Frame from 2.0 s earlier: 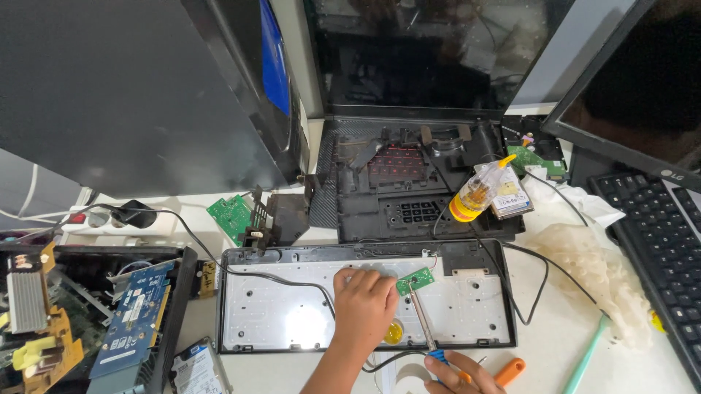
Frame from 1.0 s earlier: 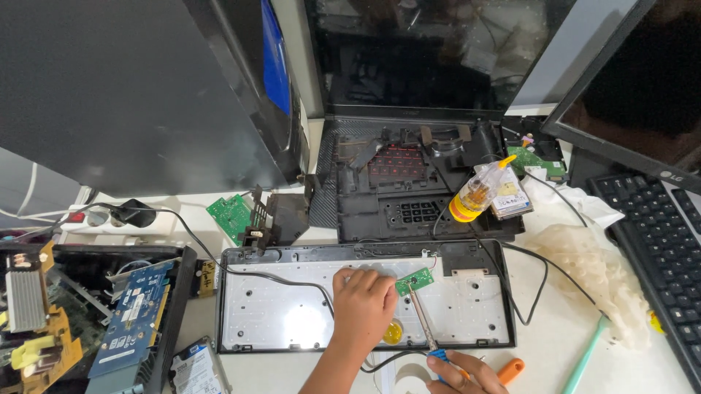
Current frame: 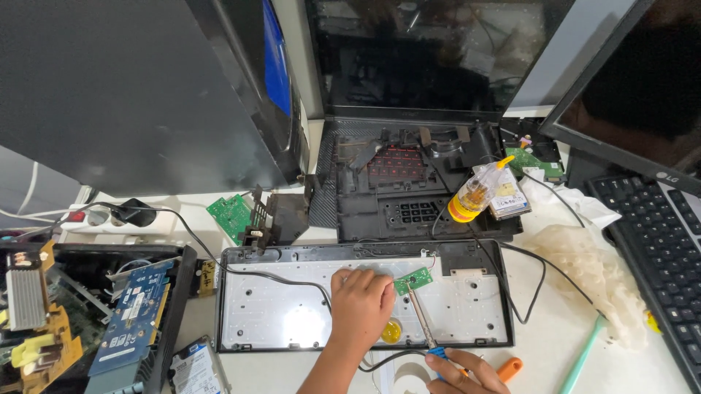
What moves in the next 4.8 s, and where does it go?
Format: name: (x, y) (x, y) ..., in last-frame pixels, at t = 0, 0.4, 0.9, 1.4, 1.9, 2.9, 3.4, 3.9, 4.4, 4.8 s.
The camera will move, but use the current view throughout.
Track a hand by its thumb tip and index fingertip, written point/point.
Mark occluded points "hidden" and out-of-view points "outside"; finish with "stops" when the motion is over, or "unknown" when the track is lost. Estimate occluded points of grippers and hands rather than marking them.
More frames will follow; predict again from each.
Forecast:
blue-handled soldering iron: (436, 352) (435, 351) (443, 351) (469, 346) (475, 330) (480, 321) (477, 323) (492, 339) (503, 356) (505, 348)
small narrow green circuit board: (413, 281) (413, 281) (413, 281) (413, 281) (413, 281) (413, 281) (413, 281) (413, 281) (433, 287) (434, 290)
left hand: (387, 280)/(390, 284) (388, 281)/(390, 288) (384, 284)/(387, 293) (385, 283)/(387, 291) (385, 280)/(383, 295) (383, 285)/(382, 294) (382, 285)/(382, 293) (396, 291)/(396, 292) (403, 304)/(410, 315) (394, 294)/(398, 312)
right hand: (428, 389)/(432, 388) (429, 388)/(433, 390) (440, 383)/(438, 387) (481, 379)/(476, 355) (489, 346)/(484, 340) (492, 335)/(494, 326) (485, 345)/(488, 327) (502, 367)/(506, 348) (524, 377)/(512, 348) (518, 379)/(518, 351)

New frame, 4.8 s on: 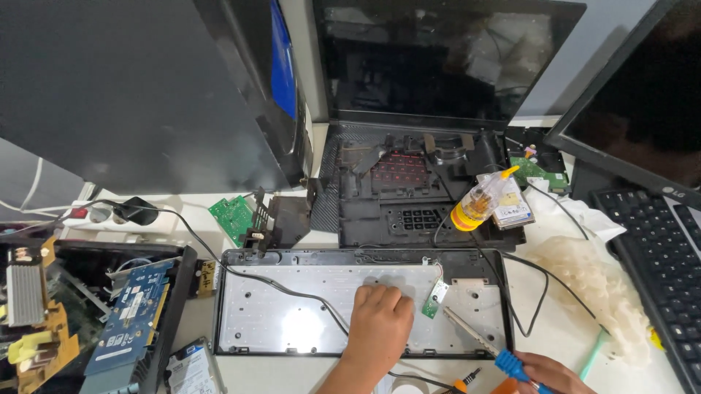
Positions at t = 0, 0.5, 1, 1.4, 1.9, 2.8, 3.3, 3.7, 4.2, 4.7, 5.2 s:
blue-handled soldering iron: (505, 360) (478, 340) (480, 332) (483, 319) (487, 310) (482, 307) (483, 310) stops
small narrow green circuit board: (435, 299) (415, 286) (411, 282) stops
left hand: (394, 301)/(398, 320) (391, 295)/(390, 302) (383, 287)/(384, 289) stops
right hand: (517, 392)/(519, 364) (486, 355)/(487, 347) (489, 350)/(491, 340) (494, 340)/(500, 322) (499, 324)/(506, 312) (495, 333)/(506, 314) (499, 334)/(508, 317) (505, 334)/(516, 320) stops

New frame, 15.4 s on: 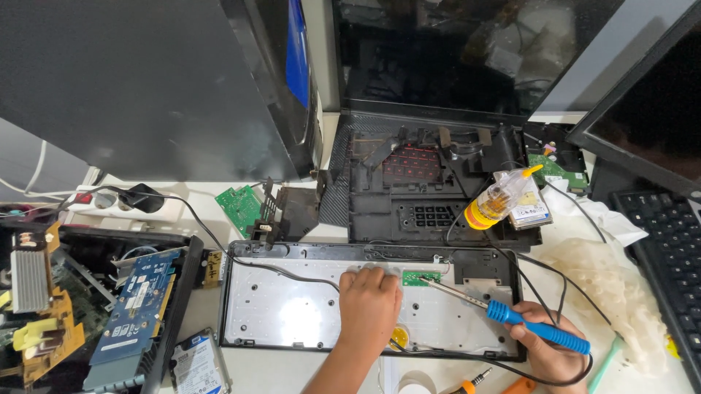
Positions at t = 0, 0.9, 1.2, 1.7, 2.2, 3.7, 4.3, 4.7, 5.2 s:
blue-handled soldering iron: (496, 311) (496, 310) (496, 311) (496, 312) (497, 312) (498, 311) (515, 332) (497, 353) (508, 358)
thin silver solder wire: hidden hidden hidden hidden hidden hidden (392, 313) (390, 306) (381, 295)
left hand: (393, 285)/(393, 286) (393, 286)/(393, 286) (392, 286)/(392, 287) (392, 287)/(393, 286) (392, 286)/(393, 285) (392, 285)/(392, 288) (386, 284)/(390, 282) (387, 295)/(392, 298) (378, 293)/(383, 282)
right hand: (515, 333)/(525, 321) (515, 331)/(525, 320) (514, 332)/(524, 321) (514, 331)/(524, 322) (513, 333)/(524, 320) (518, 334)/(529, 321) (530, 362)/(542, 351) (507, 381)/(521, 379) (533, 387)/(536, 378)

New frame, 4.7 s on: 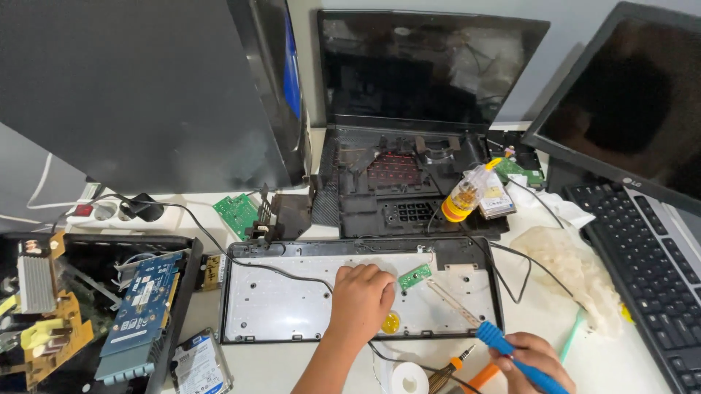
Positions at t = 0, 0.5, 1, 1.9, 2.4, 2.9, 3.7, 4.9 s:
blue-handled soldering iron: (489, 334) (498, 338) (507, 317) (101, 271) (215, 263) (250, 255) (255, 251) (257, 248)
thin silver solder wire: (391, 301) (383, 293) (387, 297) (379, 302) stops
left hand: (387, 283)/(392, 285) (379, 284)/(384, 274) (386, 278)/(378, 284) (170, 331)/(159, 312) (197, 326)/(186, 310) (256, 303)/(244, 298) (266, 299)/(239, 288) (566, 349)/(588, 346)
right hand: (498, 358)/(511, 356) (521, 362)/(524, 355) (500, 376)/(492, 350) (388, 326)/(366, 316) (433, 339)/(424, 324) (450, 367)/(435, 341) (457, 374)/(445, 341) (420, 334)/(416, 315)

